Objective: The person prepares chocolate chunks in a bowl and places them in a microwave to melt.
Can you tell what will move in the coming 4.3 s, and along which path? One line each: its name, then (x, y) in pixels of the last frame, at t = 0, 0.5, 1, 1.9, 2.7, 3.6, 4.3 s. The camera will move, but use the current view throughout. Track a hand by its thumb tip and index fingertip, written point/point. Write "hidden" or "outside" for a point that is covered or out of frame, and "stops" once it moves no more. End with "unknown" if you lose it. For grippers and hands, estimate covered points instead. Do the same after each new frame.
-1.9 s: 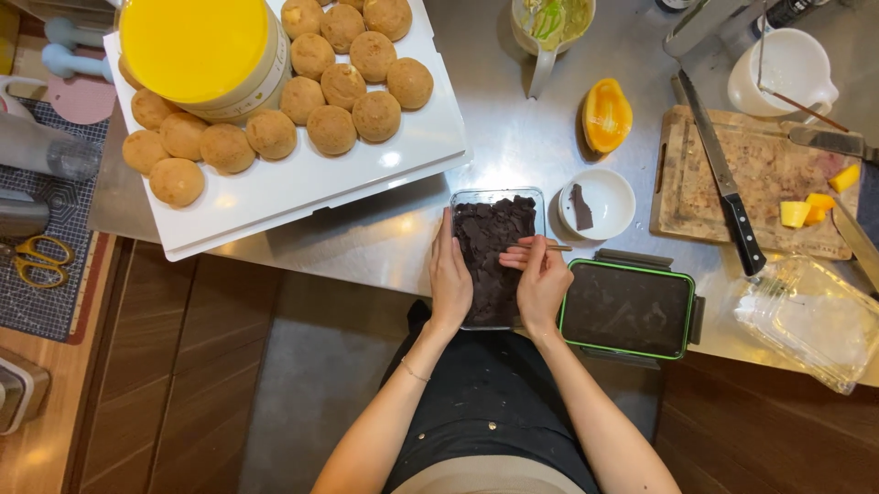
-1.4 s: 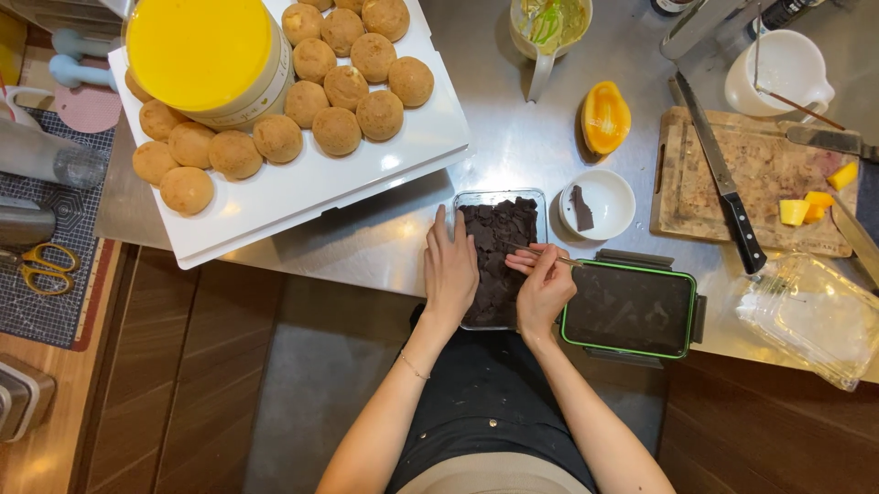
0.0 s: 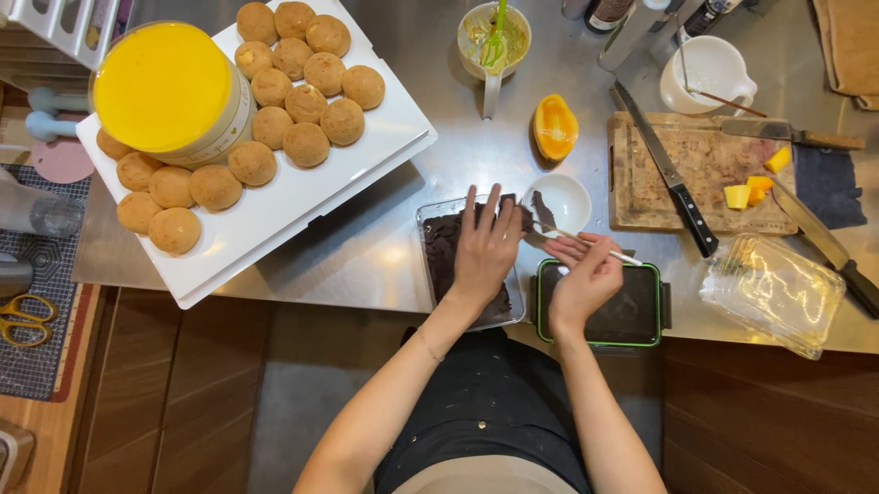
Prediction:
clear rectangular container of chocolate: (467, 265) (467, 265) (442, 249) (443, 248) (447, 241) (465, 242) (464, 249)
long metal spoon: (584, 243) (606, 218) (482, 238) (469, 202) (451, 208) (477, 244) (487, 238)
left hand: (517, 232)/(512, 206) (491, 235)/(487, 224) (403, 238)/(391, 213) (399, 234)/(394, 211) (401, 230)/(394, 208) (434, 262)/(426, 238) (432, 262)/(427, 227)
right hand: (602, 236)/(576, 236) (620, 220)/(602, 218) (484, 229)/(470, 238) (460, 194)/(449, 216) (440, 206)/(439, 222) (467, 237)/(461, 245) (482, 230)/(469, 241)

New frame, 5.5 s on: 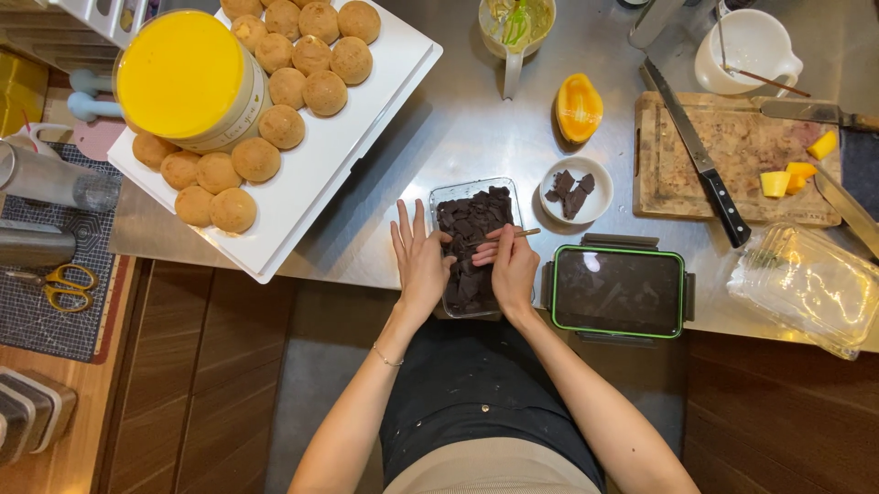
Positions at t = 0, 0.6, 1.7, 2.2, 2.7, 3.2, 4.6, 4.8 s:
clear rectangular container of chocolate: (475, 248) (475, 248) (475, 248) (475, 248) (475, 248) (475, 248) (484, 254) (501, 274)
long metal spoon: (505, 237) (568, 214) (687, 202) (703, 209) (720, 217) (692, 206) stops
left hand: (449, 261)/(445, 243) (504, 215)/(503, 202) (547, 204)/(546, 194) (633, 214)/(632, 184) (597, 210)/(593, 202) (502, 250)/(505, 250) (426, 253)/(414, 242) (529, 294)/(515, 274)
right hand: (504, 227)/(488, 240) (586, 203)/(554, 213) (696, 200)/(662, 203) (693, 201)/(666, 210) (711, 205)/(681, 211) (708, 220)/(679, 211) (705, 218)/(695, 215) (706, 216)/(694, 213)

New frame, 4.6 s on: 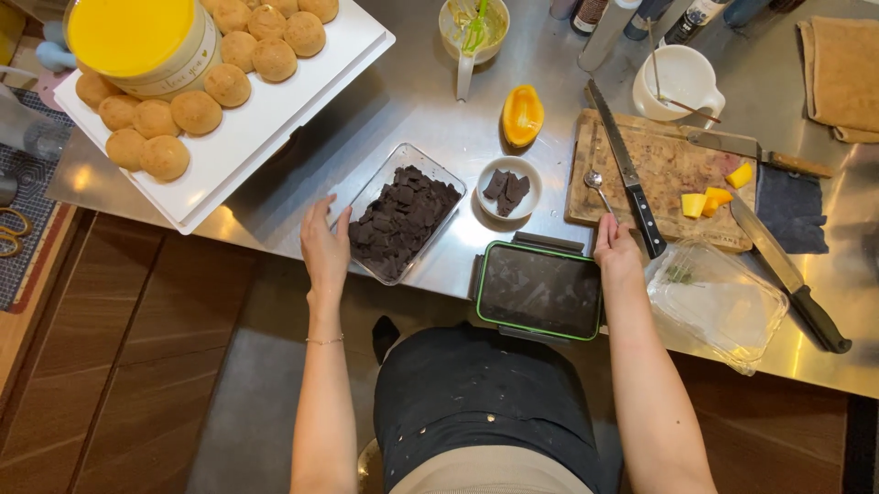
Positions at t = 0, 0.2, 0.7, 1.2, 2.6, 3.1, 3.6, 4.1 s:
clear rectangular container of chocolate: (401, 214) (400, 222) (400, 222) (400, 222) (400, 222) (392, 218) (381, 198) (383, 184)
dark clip-on lid with green seal: (540, 290) (540, 290) (545, 290) (498, 295) (437, 241) (428, 223) (423, 211) (428, 199)
long metal spoon: (607, 206) (608, 208) (629, 220) stops
left hand: (348, 211)/(339, 200) (438, 257)/(428, 237) (518, 329)/(546, 320) (444, 300)/(446, 266) (376, 259)/(365, 249) (344, 200)/(354, 194) (354, 186)/(359, 176) (393, 143)/(390, 142)
right hand: (627, 222)/(620, 219) (629, 221)/(619, 218) (676, 284)/(667, 272) (603, 249)/(578, 230) (495, 208)/(508, 195) (517, 214)/(508, 206) (483, 189)/(492, 181) (460, 150)/(467, 138)

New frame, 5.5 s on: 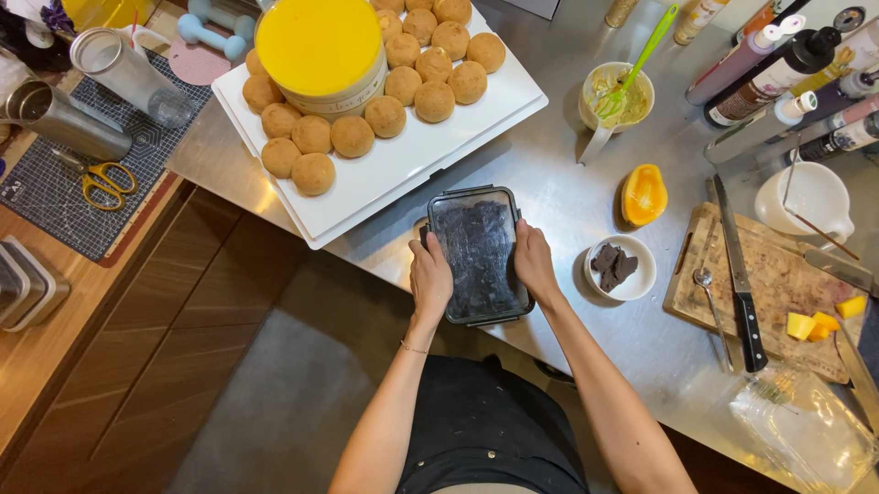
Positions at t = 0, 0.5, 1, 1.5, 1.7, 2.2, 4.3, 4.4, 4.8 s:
clear rectangular container of chocolate: (478, 258) (484, 259) (488, 259) (492, 259) (496, 255) (502, 245) (748, 390) outside hidden
dark clip-on lid with green seal: (478, 255) (485, 256) (488, 256) (492, 256) (496, 253) (503, 243) (758, 383) outside hidden
left hand: (432, 235)/(426, 247) (434, 235)/(436, 247) (433, 236)/(445, 230) (450, 235)/(443, 235) (454, 244)/(444, 253) (461, 176)/(453, 179) unknown
right hand: (523, 221)/(522, 247) (530, 222)/(521, 242) (532, 224)/(530, 251) (535, 225)/(528, 242) (527, 213)/(525, 221) (565, 268)/(573, 265) outside outside unknown

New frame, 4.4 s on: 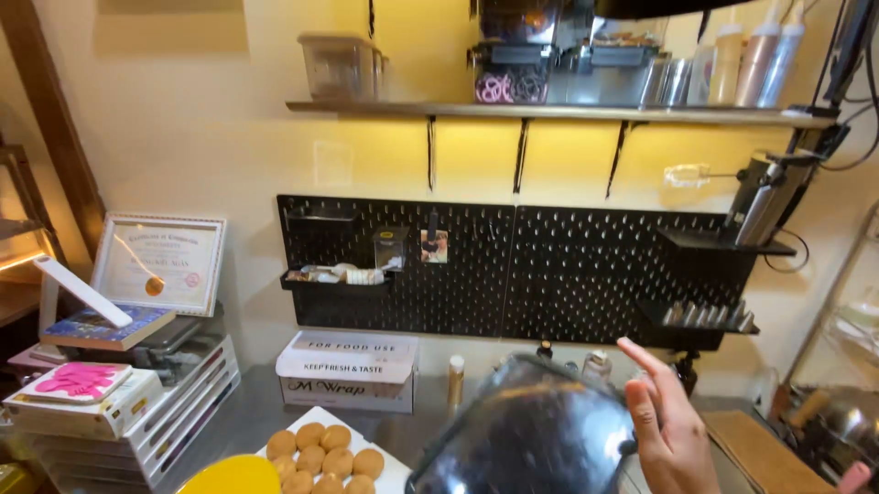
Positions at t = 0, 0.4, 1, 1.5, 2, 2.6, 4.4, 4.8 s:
clear rectangular container of chocolate: (529, 450) (480, 215) (401, 29) (363, 32) (343, 38) (329, 48) hidden hidden
dark clip-on lid with green seal: (529, 436) (470, 177) outside outside (324, 1) (314, 12) hidden hidden
right hand: (630, 394)/(622, 359) (544, 277)/(500, 242) (404, 77)/outside (387, 77)/outside (373, 75)/outside (348, 86)/outside (233, 158)/(247, 127) (208, 413)/(198, 421)

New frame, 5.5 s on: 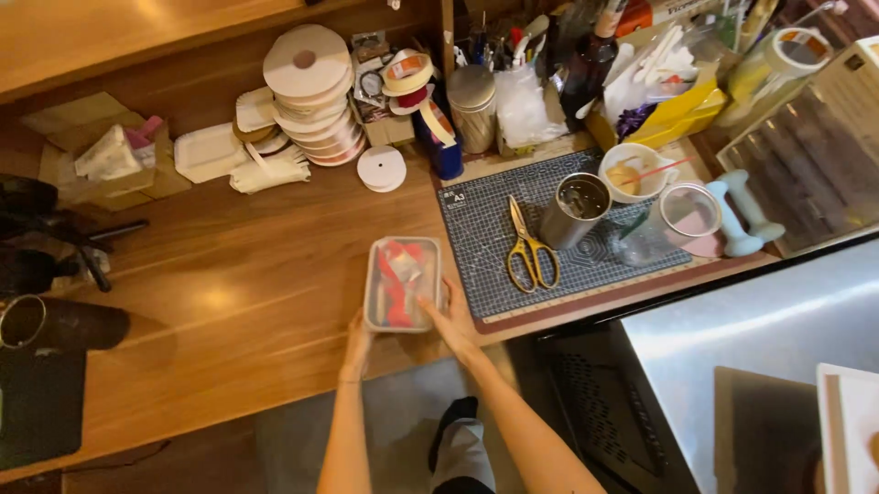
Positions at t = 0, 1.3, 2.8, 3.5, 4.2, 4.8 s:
left hand: (371, 307)/(379, 299) outside unknown

